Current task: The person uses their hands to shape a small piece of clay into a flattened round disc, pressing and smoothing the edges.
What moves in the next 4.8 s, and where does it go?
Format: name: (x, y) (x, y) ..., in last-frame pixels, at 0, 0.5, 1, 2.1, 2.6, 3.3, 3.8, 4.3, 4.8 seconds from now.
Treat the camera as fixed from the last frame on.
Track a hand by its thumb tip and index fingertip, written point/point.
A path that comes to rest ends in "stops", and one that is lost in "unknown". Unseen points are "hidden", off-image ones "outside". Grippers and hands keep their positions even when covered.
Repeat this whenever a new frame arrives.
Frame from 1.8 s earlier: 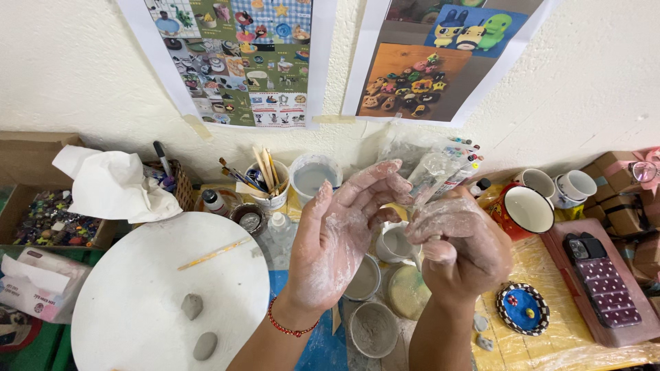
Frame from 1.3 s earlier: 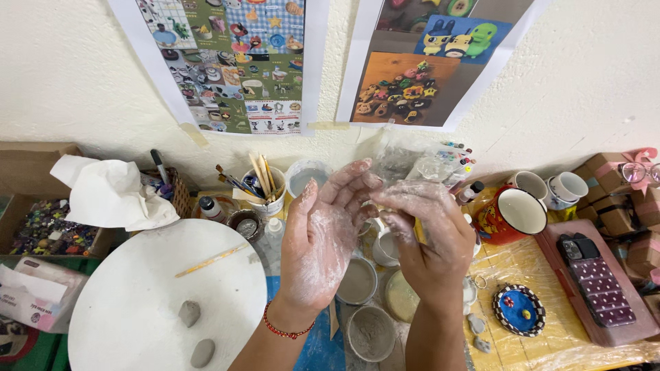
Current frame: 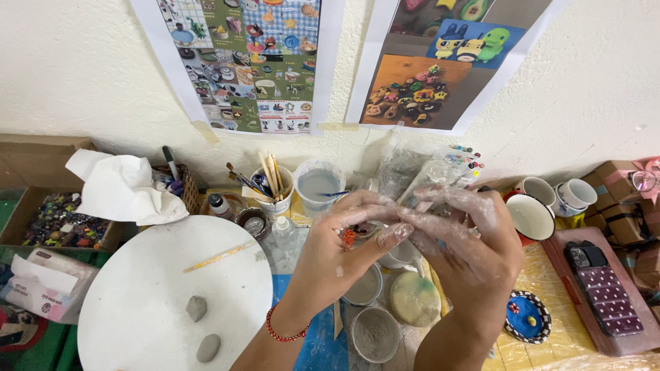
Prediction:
left hand: (403, 238)/(401, 220) (402, 265)/(392, 248) (393, 245)/(401, 233) (397, 239)/(408, 226) (294, 187)/(347, 150) (264, 198)/(303, 177) (265, 197)/(305, 178) (372, 217)/(376, 201) (380, 239)/(380, 222)
right hand: (399, 233)/(412, 211) (389, 253)/(401, 227) (398, 245)/(413, 223) (392, 236)/(413, 215) (343, 242)/(343, 217) (321, 255)/(347, 237) (328, 254)/(335, 231) (380, 232)/(393, 207) (385, 238)/(396, 216)

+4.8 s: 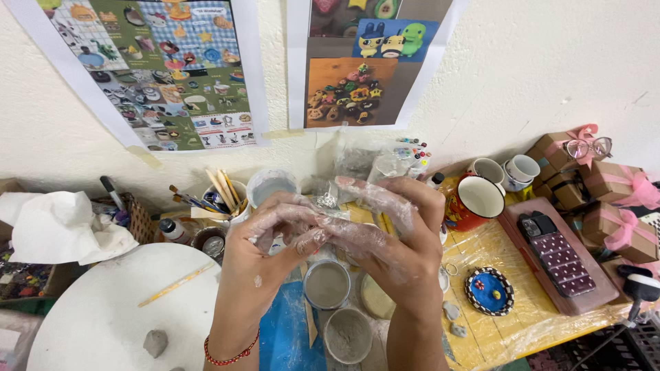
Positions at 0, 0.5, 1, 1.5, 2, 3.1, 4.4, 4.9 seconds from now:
left hand: (324, 242)/(322, 226) (204, 199)/(280, 149) (151, 212)/(221, 137) (130, 220)/(196, 136) (149, 218)/(215, 141) (302, 220)/(315, 189) (335, 249)/(340, 231) (332, 247)/(334, 226)
right hand: (325, 241)/(330, 218) (279, 256)/(280, 235) (249, 309)/(269, 264) (265, 324)/(269, 255) (265, 318)/(256, 254) (317, 250)/(324, 218) (339, 256)/(350, 227) (336, 247)/(347, 224)

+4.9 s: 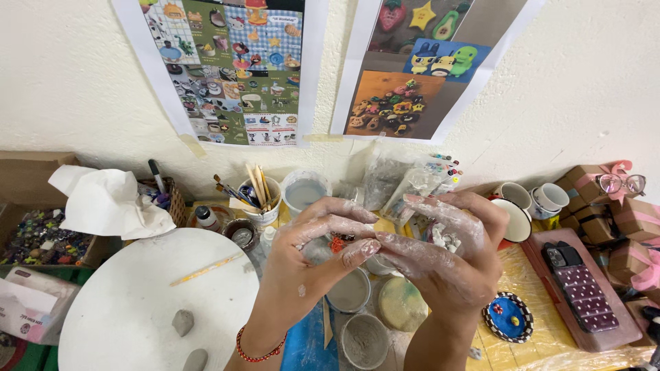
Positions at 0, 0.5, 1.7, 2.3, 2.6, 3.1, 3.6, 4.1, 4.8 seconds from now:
smooth gray clay disc: (196, 361) (196, 361) (196, 361) (198, 353) (279, 322) (362, 226) (354, 212) (369, 227) (379, 241)
left hand: (369, 254)/(372, 233) (376, 258)/(379, 238) outside outside/(166, 355) (267, 359)/(241, 297) (373, 251)/(340, 179) (357, 223)/(315, 161) (367, 235)/(326, 165) (367, 253)/(335, 175)
right hand: (372, 255)/(388, 233) (373, 247)/(396, 236) (275, 311)/(283, 300) (266, 305)/(247, 294) (289, 303)/(288, 289) (427, 239)/(431, 234) (442, 225)/(447, 220) (415, 262)/(423, 251) (444, 246)/(469, 232)

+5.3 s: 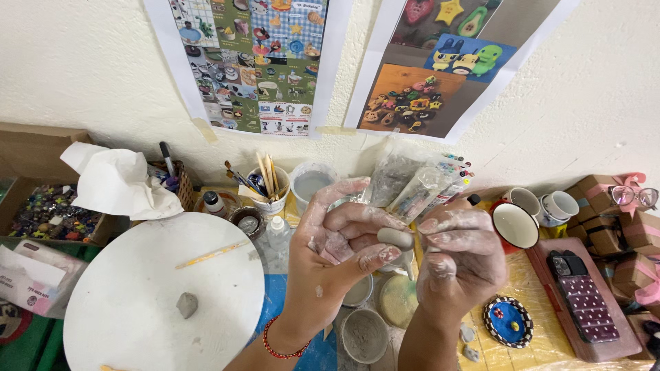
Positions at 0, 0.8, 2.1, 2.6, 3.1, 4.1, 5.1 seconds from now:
smooth gray clay disc: (395, 238) (394, 242) (385, 231) (380, 222) (376, 220) (376, 212) (376, 211)
left hand: (389, 252)/(365, 184) (389, 260)/(365, 193) (379, 248)/(356, 188) (375, 238)/(348, 193) (373, 237)/(346, 194) (371, 227)/(347, 189) (373, 226)/(337, 174)
right hand: (435, 259)/(438, 242) (413, 260)/(423, 244) (420, 241)/(408, 232) (409, 231)/(404, 219) (406, 228)/(402, 214) (401, 222)/(404, 217) (411, 221)/(407, 207)

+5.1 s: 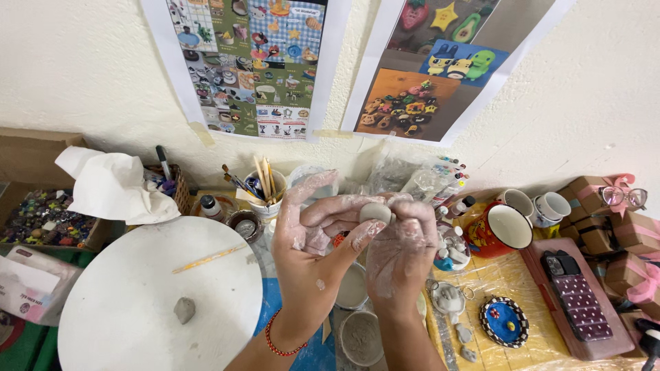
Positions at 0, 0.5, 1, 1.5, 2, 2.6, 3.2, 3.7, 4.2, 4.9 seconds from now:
smooth gray clay disc: (374, 214) (371, 214) (370, 209) (372, 209) (372, 211) (367, 208) (387, 227) (386, 236) (390, 239) (394, 230)
left hand: (372, 229)/(335, 178) (368, 228)/(330, 180) (368, 222)/(337, 176) (369, 228)/(353, 189) (367, 225)/(331, 174) (366, 221)/(345, 178) (385, 243)/(386, 217) (391, 251)/(393, 224) (394, 258)/(399, 225) (395, 248)/(398, 219)
right hand: (409, 224)/(404, 210) (399, 224)/(397, 217) (396, 212)/(389, 207) (406, 219)/(404, 202) (397, 224)/(397, 213) (379, 219)/(381, 208) (396, 250)/(411, 216) (399, 243)/(407, 224) (400, 247)/(410, 223) (400, 243)/(426, 217)

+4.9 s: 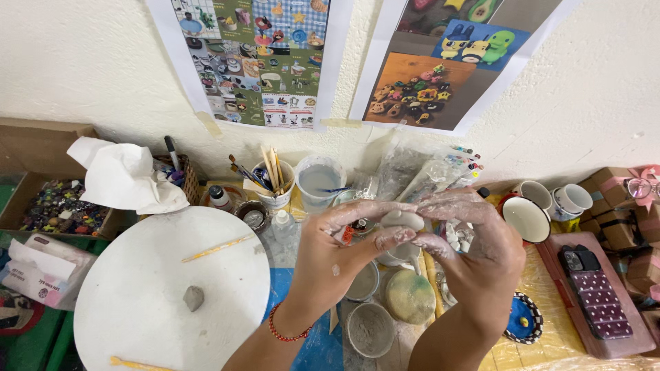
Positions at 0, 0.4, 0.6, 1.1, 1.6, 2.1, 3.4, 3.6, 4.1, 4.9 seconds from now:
smooth gray clay disc: (402, 222) (396, 219) (398, 230) (401, 233) (399, 231) (397, 231) (387, 219) (382, 218) (382, 225) (364, 214)
tiny gray clay bead: hidden (393, 207) (398, 219) (398, 219) (397, 220) hidden hidden hidden hidden hidden
left hand: (402, 240)/(407, 210) (402, 234)/(369, 155) (404, 249)/(369, 159) (411, 252)/(380, 164) (408, 249)/(372, 160) (401, 249)/(401, 221) (381, 228)/(385, 211) (377, 219)/(380, 203) (392, 238)/(389, 212) (385, 228)/(383, 215)
right hand: (409, 235)/(436, 208) (396, 241)/(431, 192) (389, 254)/(417, 201) (391, 254)/(404, 209) (393, 258)/(415, 201) (427, 228)/(428, 195) (414, 234)/(395, 216) (410, 227)/(393, 213) (408, 230)/(397, 212) (439, 233)/(412, 196)

